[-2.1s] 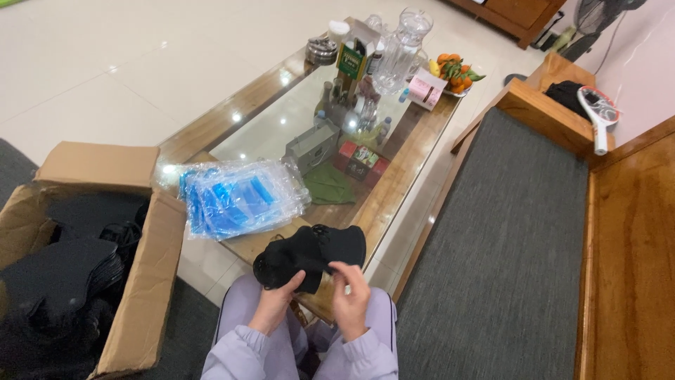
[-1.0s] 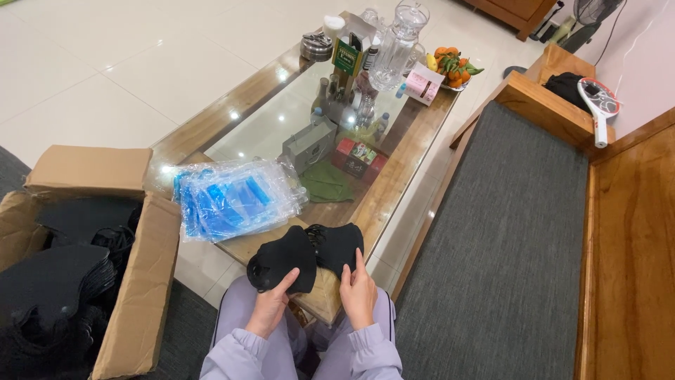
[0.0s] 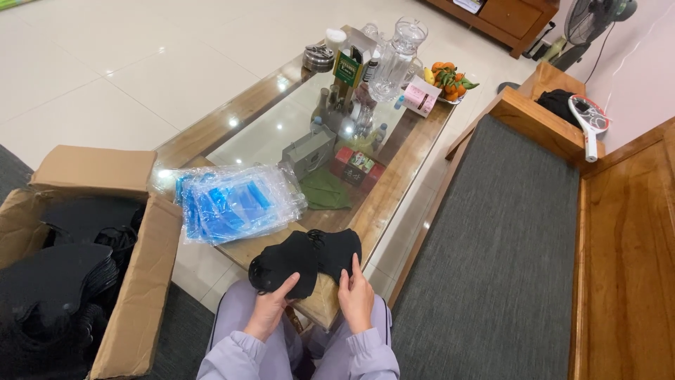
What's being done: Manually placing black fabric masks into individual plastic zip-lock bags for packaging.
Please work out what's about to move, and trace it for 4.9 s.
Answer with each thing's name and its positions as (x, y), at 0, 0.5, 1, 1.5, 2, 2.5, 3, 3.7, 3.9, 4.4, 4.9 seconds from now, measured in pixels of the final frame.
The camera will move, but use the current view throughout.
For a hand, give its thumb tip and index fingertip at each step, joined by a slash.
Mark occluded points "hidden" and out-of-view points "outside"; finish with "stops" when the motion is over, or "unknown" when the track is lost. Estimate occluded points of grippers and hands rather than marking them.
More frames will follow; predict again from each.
black fabric mask: hidden hidden hidden (289, 272) (292, 265) (329, 252) (339, 250) stops
right hand: (344, 274)/(356, 256) (345, 273)/(358, 254) (310, 249)/(315, 230) (312, 253)/(309, 237) (310, 285)/(316, 274) (343, 272)/(347, 266) (348, 272)/(359, 257) stops

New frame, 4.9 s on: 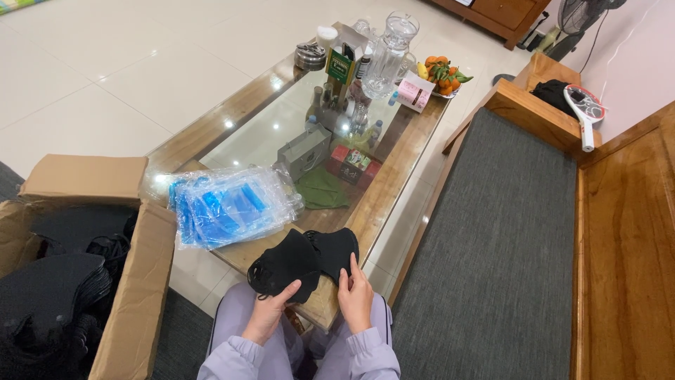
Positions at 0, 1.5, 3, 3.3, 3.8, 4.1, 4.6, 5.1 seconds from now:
black fabric mask: hidden (284, 276) (333, 250) stops
right hand: (343, 273)/(352, 256) (305, 255)/(303, 244) (343, 275)/(360, 254) (341, 277)/(358, 253) (341, 276)/(355, 255) (341, 277)/(355, 256) (342, 275)/(356, 256) (310, 256)/(316, 233)

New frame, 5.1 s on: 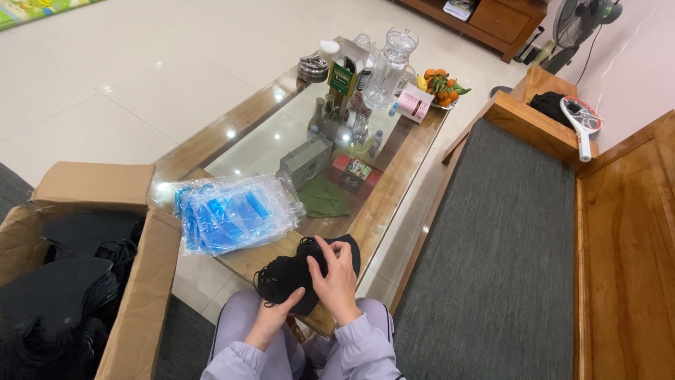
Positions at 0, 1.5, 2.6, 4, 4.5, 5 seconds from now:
black fabric mask: (287, 279) (336, 256) stops
right hand: (311, 261)/(317, 239) (348, 277)/(350, 271) (339, 276)/(348, 261) (340, 277)/(347, 261) (316, 263)/(322, 241) (310, 272)/(314, 261)

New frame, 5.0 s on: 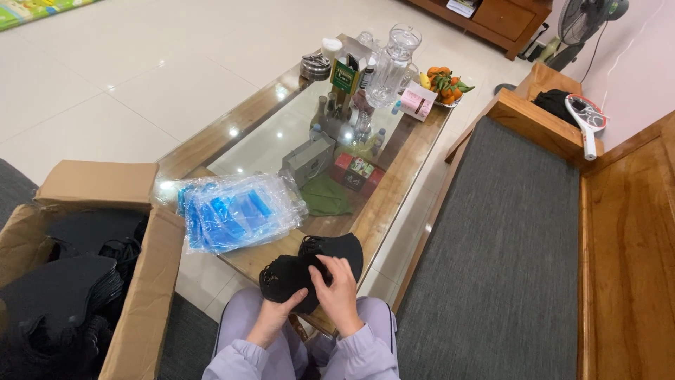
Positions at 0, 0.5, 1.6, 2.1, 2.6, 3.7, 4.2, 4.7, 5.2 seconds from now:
stack of black fabric masks: (287, 282) (283, 280) (285, 275) (286, 277) (280, 289) (283, 298) (276, 297) stops
black fabric mask: (289, 280) (293, 271) (338, 256) (336, 259) (336, 259) (336, 259) (336, 259) (336, 259) hidden
black fabric mask: hidden hidden hidden hidden hidden (284, 296) (279, 295) (289, 285) (334, 257)
left hand: (303, 294)/(297, 276) (299, 293)/(296, 276) (294, 290)/(293, 274) (296, 292)/(293, 276) (291, 304)/(290, 292) (297, 312)/(290, 300) (293, 311)/(284, 297) (295, 314)/(293, 303) (292, 309)/(289, 298)
right hand: (312, 270)/(316, 259) (318, 288)/(315, 278) (349, 277)/(364, 260) (344, 278)/(353, 261) (342, 279)/(352, 260) (313, 294)/(315, 272) (304, 310)/(308, 301) (311, 310)/(310, 295) (345, 273)/(353, 265)

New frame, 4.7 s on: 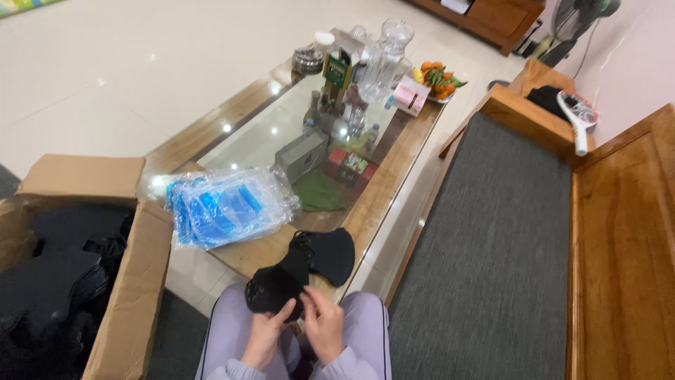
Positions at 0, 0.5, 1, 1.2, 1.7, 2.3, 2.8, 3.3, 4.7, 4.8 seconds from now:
black fabric mask: (285, 278) (330, 250) (329, 256) (329, 256) (329, 256) (329, 256) (329, 256) (329, 256) hidden hidden
black fabric mask: hidden hidden hidden hidden hidden hidden (274, 296) (275, 295) (333, 250) (333, 249)
right hand: (306, 302)/(306, 288) (341, 266)/(349, 259) (339, 263)/(349, 247) (340, 263)/(348, 246) (340, 265)/(348, 248) (336, 275)/(345, 256) (301, 308)/(304, 290) (298, 310)/(302, 301) (340, 268)/(349, 250) (340, 268)/(346, 252)

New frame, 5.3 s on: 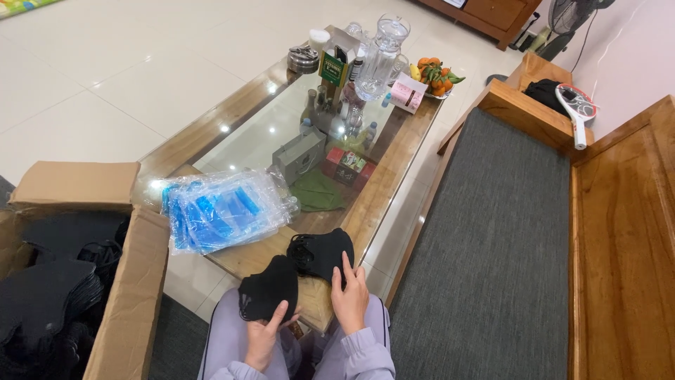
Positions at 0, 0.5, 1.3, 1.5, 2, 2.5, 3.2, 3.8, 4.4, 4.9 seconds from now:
black fabric mask: hidden hidden (273, 289) (273, 289) (275, 287) (300, 270) (327, 252) stops
right hand: (337, 271)/(344, 254) (336, 271)/(343, 254) (312, 295)/(308, 282) (305, 302)/(301, 290) (294, 310)/(296, 303) (319, 287)/(321, 274) (337, 271)/(356, 252) (332, 273)/(344, 255) stops

